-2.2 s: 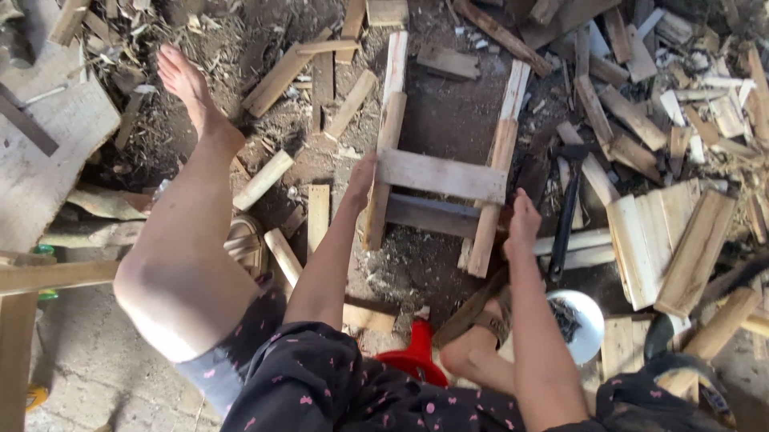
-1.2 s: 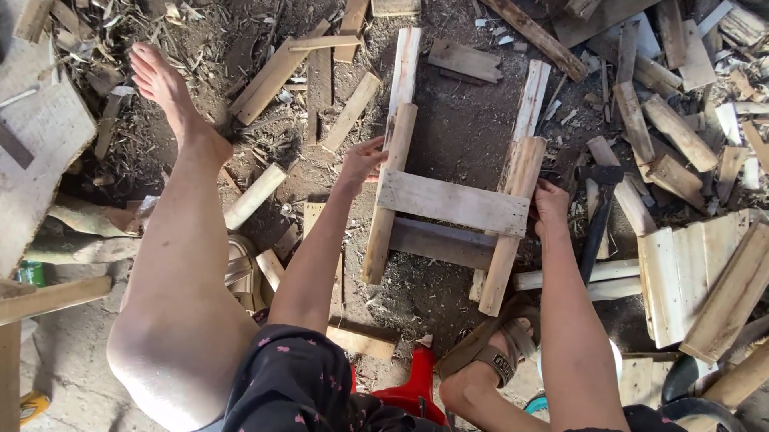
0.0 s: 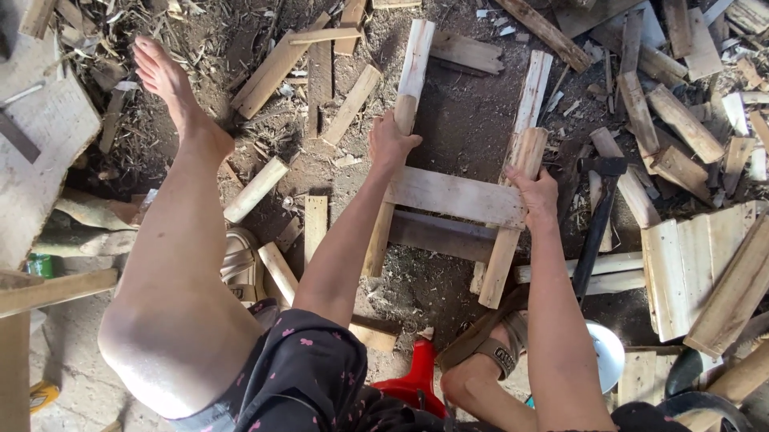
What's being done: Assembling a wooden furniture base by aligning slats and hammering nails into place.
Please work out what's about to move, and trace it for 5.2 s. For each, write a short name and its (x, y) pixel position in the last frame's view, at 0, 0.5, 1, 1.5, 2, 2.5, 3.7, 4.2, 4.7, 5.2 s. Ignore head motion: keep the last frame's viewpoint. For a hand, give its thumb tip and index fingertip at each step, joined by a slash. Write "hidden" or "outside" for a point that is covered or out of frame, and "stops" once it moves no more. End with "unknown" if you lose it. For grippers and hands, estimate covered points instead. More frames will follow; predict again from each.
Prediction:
long pale wooden leg: (410, 89) (403, 154) stops
long pale wooden leg: (525, 120) (524, 129) (524, 129) (524, 129) (523, 128) (527, 124) (532, 138) stops
left hand: (417, 140)/(395, 117) (407, 241)/(368, 206) (414, 254)/(408, 227) (438, 244)/(449, 224) (439, 243)/(449, 229) (441, 262)/(451, 229) (388, 233)/(373, 213) (463, 268)/(462, 241) (462, 268)/(459, 245) (459, 273)/(459, 248)
right hand: (504, 164)/(528, 160) (529, 224)/(535, 223) (495, 260)/(536, 243) (486, 263)/(515, 249) (486, 264)/(515, 251) (486, 261)/(517, 249) (500, 260)/(515, 256) (487, 264)/(515, 257) (481, 268)/(515, 269) (483, 272)/(512, 269)

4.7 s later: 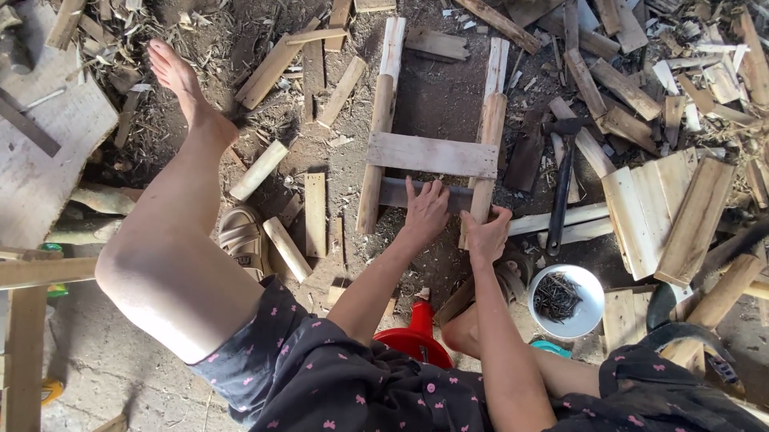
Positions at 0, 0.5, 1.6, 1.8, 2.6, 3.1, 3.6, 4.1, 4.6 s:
small wooden frame with two legs and two slats: (433, 155) (433, 154) (433, 154) (433, 153) (371, 132) (278, 126) (286, 127) stops
short flat wooden slat: hidden hidden hidden hidden (445, 197) (425, 194) (420, 192) stops
long pale wooden leg: (494, 89) (493, 89) (495, 85) (496, 84) (486, 141) stops
left hand: (448, 214)/(444, 193) (446, 217)/(444, 195) (437, 206)/(445, 194) (437, 205)/(446, 194) (384, 186)/(392, 171) (298, 179)/(295, 151) (461, 215)/(469, 183) stops
right hand: (465, 211)/(494, 210) (467, 216)/(492, 213) (487, 209)/(490, 207) (488, 207)/(491, 208) (481, 207)/(487, 211) (479, 207)/(484, 210) (479, 206)/(485, 210) (460, 226)/(483, 225) (458, 226)/(483, 228)

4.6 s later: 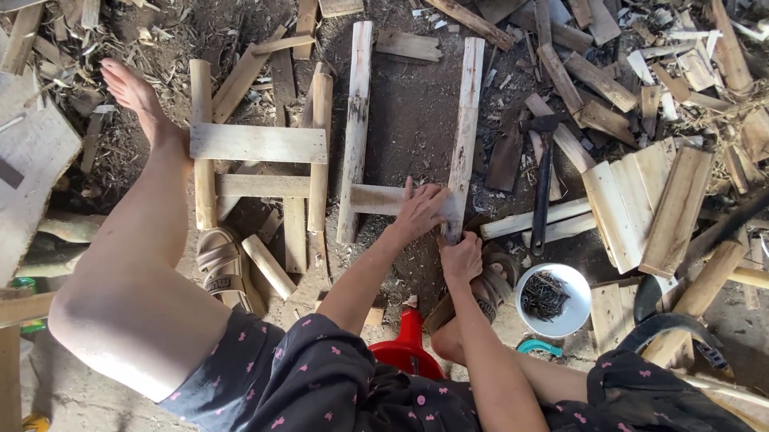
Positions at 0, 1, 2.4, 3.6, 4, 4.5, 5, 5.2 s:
white bowl of nails: (553, 300) (553, 300) (553, 300) (606, 292) (433, 240) (171, 336) (178, 322) (176, 333)
short flat wooden slat: (400, 202) (399, 201) (400, 221) (340, 306) (340, 306) (340, 306) hidden hidden
long pale wooden leg: (464, 142) (460, 142) (380, 316) stops
left hand: (448, 220)/(449, 191) (446, 221)/(448, 192) (437, 227)/(443, 186) (439, 225)/(436, 213) (374, 242)/(386, 181) (138, 330)/(196, 221) (149, 306)/(216, 218) (150, 311)/(217, 218)
right hand: (442, 236)/(467, 235) (459, 235)/(471, 232) (580, 226)/(585, 225) (645, 295)/(673, 293) (513, 200)/(539, 218) (305, 228)/(252, 241) (317, 192)/(282, 223) (287, 206)/(156, 291)

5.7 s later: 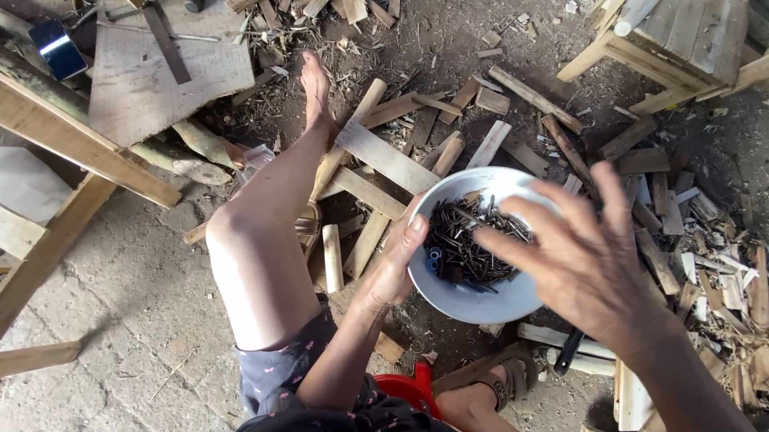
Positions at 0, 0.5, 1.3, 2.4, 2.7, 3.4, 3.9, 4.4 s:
left hand: (418, 223)/(446, 187) (421, 230)/(448, 186) (428, 229)/(457, 190) (428, 235)/(461, 192) (435, 233)/(467, 191) (424, 232)/(457, 189) stops
right hand: (516, 226)/(484, 226) (534, 255)/(527, 256) (537, 229)/(503, 230) (515, 248)/(522, 234) (471, 302)/(454, 269) (510, 247)/(482, 235) (494, 282)/(527, 224) (520, 217)/(508, 233)

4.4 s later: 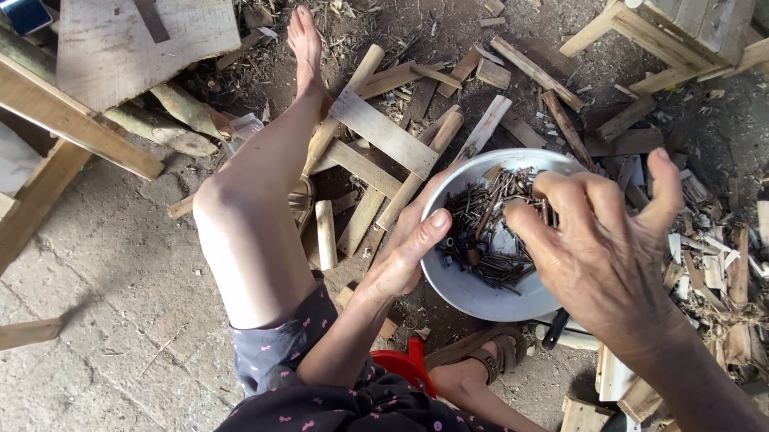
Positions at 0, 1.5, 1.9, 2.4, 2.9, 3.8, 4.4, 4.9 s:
white bowl of nails: (506, 234) (515, 238) (517, 236) (527, 228) (527, 192) (508, 178) stops
small metal nail: hidden hidden hidden hidden hidden (567, 316) (533, 278) hidden
left hand: (442, 215)/(470, 163) (450, 213)/(480, 164) (461, 215)/(483, 168) (495, 215)/(489, 172) (505, 201)/(495, 185) (522, 240)/(532, 217) (512, 275)/(523, 259) (434, 231)/(429, 204)
right hand: (537, 195)/(525, 212) (506, 216)/(508, 216) (496, 221)/(507, 223) (490, 210)/(508, 219) (656, 265)/(660, 258) (577, 314)/(573, 311) (544, 285)/(540, 281) (513, 285)/(522, 276)

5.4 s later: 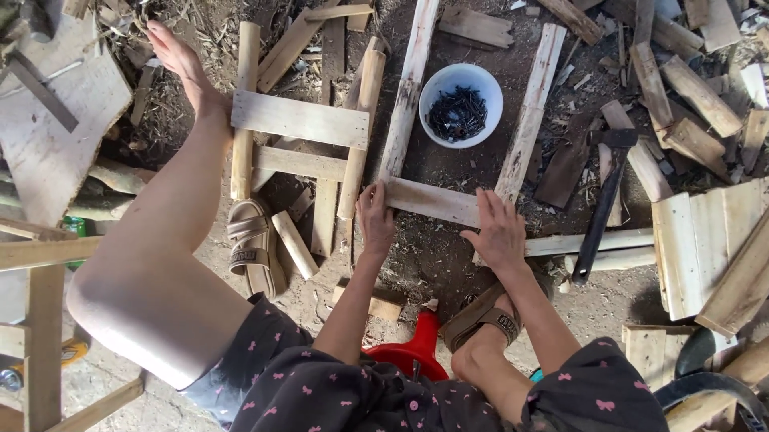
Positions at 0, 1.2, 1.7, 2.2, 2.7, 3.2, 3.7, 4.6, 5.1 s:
left hand: (393, 210)/(383, 181) (391, 211)/(384, 184) (391, 211)/(384, 185) (435, 204)/(438, 180) (468, 222)/(472, 182) (370, 195)/(348, 179) (498, 235)/(504, 201) (503, 218)/(510, 200) (498, 218)/(523, 212)
right hand: (462, 232)/(478, 191) (465, 223)/(469, 193) (534, 209)/(535, 199) (528, 222)/(526, 219) (521, 229)/(516, 227) (535, 237)/(534, 234) (524, 226)/(526, 226) (484, 259)/(488, 255) (487, 256)/(489, 255)

